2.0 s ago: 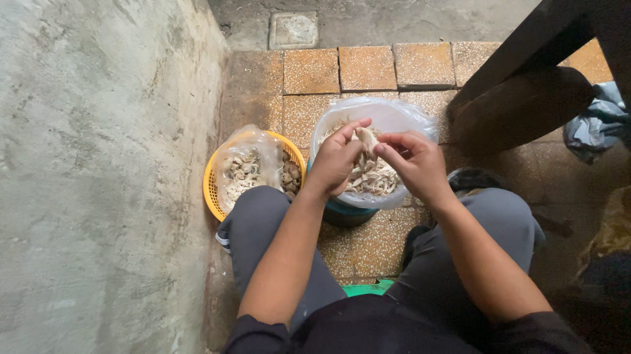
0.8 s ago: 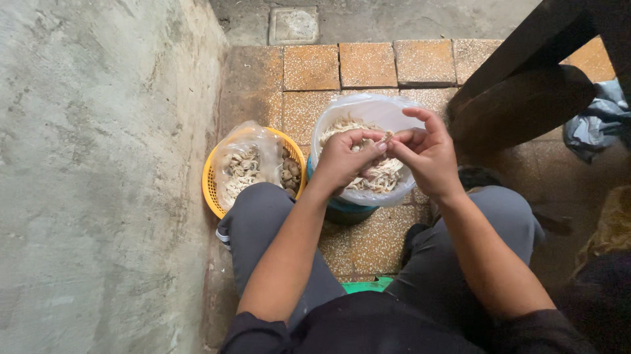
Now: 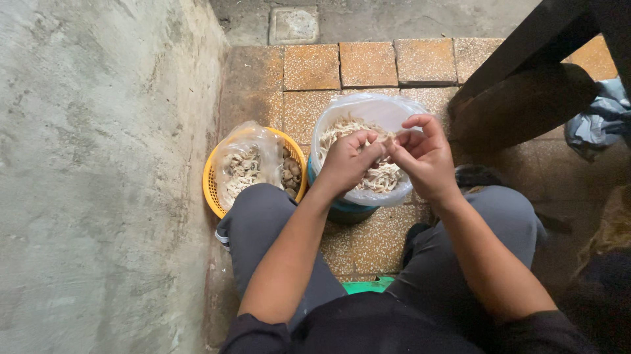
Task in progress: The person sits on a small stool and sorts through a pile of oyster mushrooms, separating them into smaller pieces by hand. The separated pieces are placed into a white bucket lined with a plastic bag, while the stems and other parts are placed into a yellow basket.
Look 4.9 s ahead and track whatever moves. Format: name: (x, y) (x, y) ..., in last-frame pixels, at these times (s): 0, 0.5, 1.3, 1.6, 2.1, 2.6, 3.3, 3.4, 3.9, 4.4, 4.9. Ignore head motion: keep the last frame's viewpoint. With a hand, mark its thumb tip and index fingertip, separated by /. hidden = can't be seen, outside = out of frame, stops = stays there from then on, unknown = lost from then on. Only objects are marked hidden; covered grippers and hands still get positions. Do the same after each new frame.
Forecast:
small clump of oyster mushroom: (385, 142) (381, 133) (382, 138) (380, 139) (383, 150) (364, 143) (384, 145) (381, 145) (382, 139) stops
left hand: (382, 143)/(384, 146) (380, 139)/(381, 143) (380, 146)/(384, 131) (371, 138)/(373, 128) (377, 166)/(387, 138) (366, 143)/(369, 136) (380, 152)/(380, 144) (380, 151)/(379, 144) (380, 146)/(379, 142) (374, 141)/(374, 139) (379, 144)/(376, 140)
right hand: (393, 146)/(405, 125) (391, 141)/(387, 137) (385, 147)/(384, 142) (391, 148)/(392, 144) (393, 153)/(394, 155) (408, 139)/(411, 143) (390, 153)/(389, 151) (389, 153)/(389, 154) (389, 150)/(385, 142) (387, 149)/(386, 149) (387, 149)/(387, 140)

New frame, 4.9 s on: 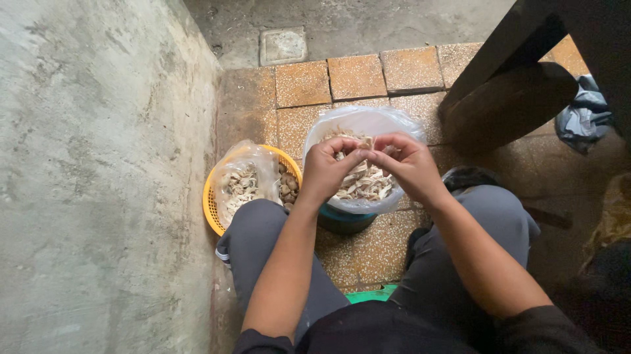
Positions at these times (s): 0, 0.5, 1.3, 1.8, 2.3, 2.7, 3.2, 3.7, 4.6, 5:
small clump of oyster mushroom: (367, 145) (345, 144) (361, 145) (365, 146) (365, 147) (349, 145) (366, 153) (372, 150) (351, 148) (369, 148)
left hand: (364, 152)/(362, 149) (349, 145)/(348, 141) (360, 151)/(349, 119) (362, 148)/(364, 139) (366, 156)/(367, 138) (351, 148)/(352, 138) (368, 158)/(370, 149) (366, 157)/(366, 149) (355, 151)/(351, 148) (364, 156)/(365, 142)
right hand: (373, 156)/(373, 148) (394, 140)/(393, 138) (372, 155)/(372, 150) (374, 154)/(373, 153) (375, 151)/(370, 151) (376, 157)/(372, 160) (375, 156)/(373, 156) (383, 150)/(379, 149) (408, 132)/(410, 130) (377, 153)/(374, 151)

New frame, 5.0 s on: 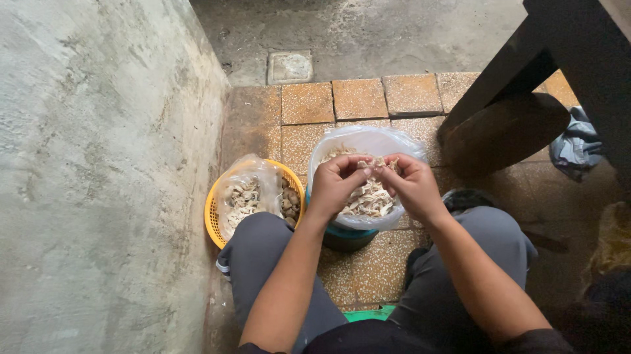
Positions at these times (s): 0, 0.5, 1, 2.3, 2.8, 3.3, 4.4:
clear plastic bag of mushrooms: (246, 194) (246, 194) (246, 194) (246, 194) (246, 194) (247, 192) (222, 203)
left hand: (367, 172)/(368, 158) (361, 165)/(363, 158) (354, 164)/(359, 155) (259, 186)/(260, 180) (272, 171)/(265, 170) (264, 178)/(258, 177) (232, 194)/(217, 177)
right hand: (380, 169)/(377, 167) (383, 164)/(378, 152) (385, 162)/(381, 148) (381, 176)/(377, 160) (379, 172)/(374, 161) (355, 154)/(354, 145) (287, 175)/(271, 159)

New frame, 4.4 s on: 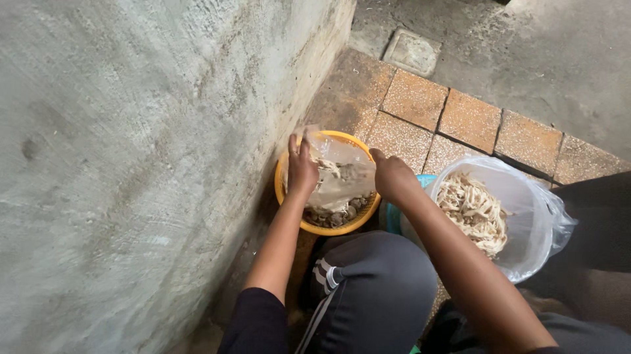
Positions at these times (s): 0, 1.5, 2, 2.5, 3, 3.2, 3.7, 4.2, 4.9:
handful of oyster mushrooms: (325, 169) (310, 173) (305, 172) (448, 157) (498, 211) (485, 216) (489, 209) (480, 201) (480, 208)
left hand: (310, 162)/(305, 139) (306, 174)/(302, 162) (293, 169)/(303, 160) (439, 139)/(451, 148) (484, 192)/(482, 184) (483, 206)/(485, 189) (469, 220)/(487, 194) (482, 211)/(476, 200) (479, 214)/(471, 203)
right hand: (384, 174)/(374, 150) (524, 257)/(525, 235) (505, 259)/(505, 239) (502, 222)/(498, 211) (502, 222)/(494, 214) (497, 219)/(489, 209) (496, 218)/(495, 210) (495, 211)/(489, 208) (492, 216)/(487, 209)

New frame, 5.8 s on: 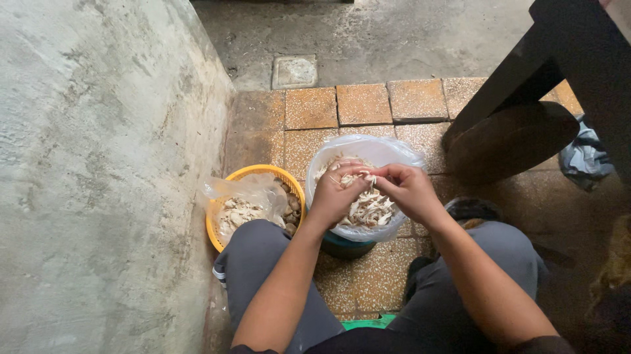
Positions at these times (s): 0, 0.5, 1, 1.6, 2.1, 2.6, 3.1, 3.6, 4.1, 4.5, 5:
handful of oyster mushrooms: (355, 179) (342, 164) (355, 179) (356, 174) (359, 173) (347, 169) (359, 173) (348, 169) (357, 175) (360, 170) (358, 170)
left hand: (367, 177)/(367, 170) (355, 158)/(347, 143) (353, 163)/(362, 148) (369, 182)/(367, 166) (370, 178)/(368, 163) (363, 167)/(364, 162) (371, 179)/(367, 170) (354, 171)/(352, 149) (367, 183)/(365, 163) (368, 174)/(370, 164) (369, 177)/(370, 167)
right hand: (372, 180)/(370, 177) (408, 161)/(395, 150) (369, 180)/(369, 169) (378, 169)/(381, 167) (387, 166)/(389, 169) (392, 164)/(392, 170) (375, 171)/(374, 172) (386, 174)/(385, 160) (370, 177)/(375, 169) (380, 169)/(377, 164) (383, 164)/(388, 136)

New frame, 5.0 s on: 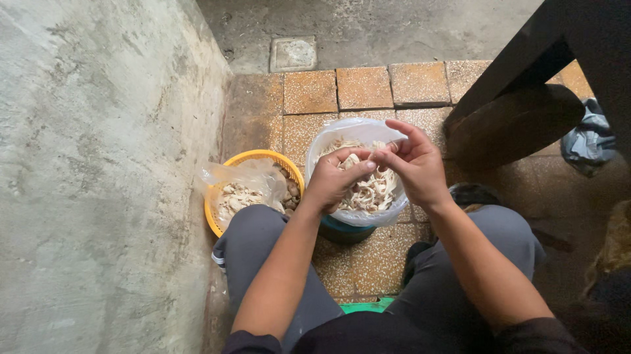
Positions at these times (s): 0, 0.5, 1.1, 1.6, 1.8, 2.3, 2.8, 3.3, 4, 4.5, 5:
handful of oyster mushrooms: (356, 159) (350, 155) (354, 158) (353, 157) (356, 160) (341, 153) (354, 164) (344, 152) (359, 159) (352, 156) (350, 158)
left hand: (366, 166)/(368, 157) (358, 153)/(362, 151) (367, 160)/(367, 157) (369, 160)/(365, 152) (370, 168)/(366, 160) (352, 155)/(346, 152) (371, 165)/(365, 157) (358, 148)/(349, 138) (368, 166)/(370, 156) (358, 153)/(359, 147) (360, 156)/(367, 155)
right hand: (381, 153)/(386, 125) (383, 150)/(377, 145) (384, 150)/(379, 148) (378, 155)/(375, 155) (376, 159)/(375, 162) (380, 157)/(380, 159) (379, 156)/(376, 142) (384, 155)/(382, 152) (376, 161)/(375, 159) (383, 156)/(379, 156) (391, 148)/(386, 149)

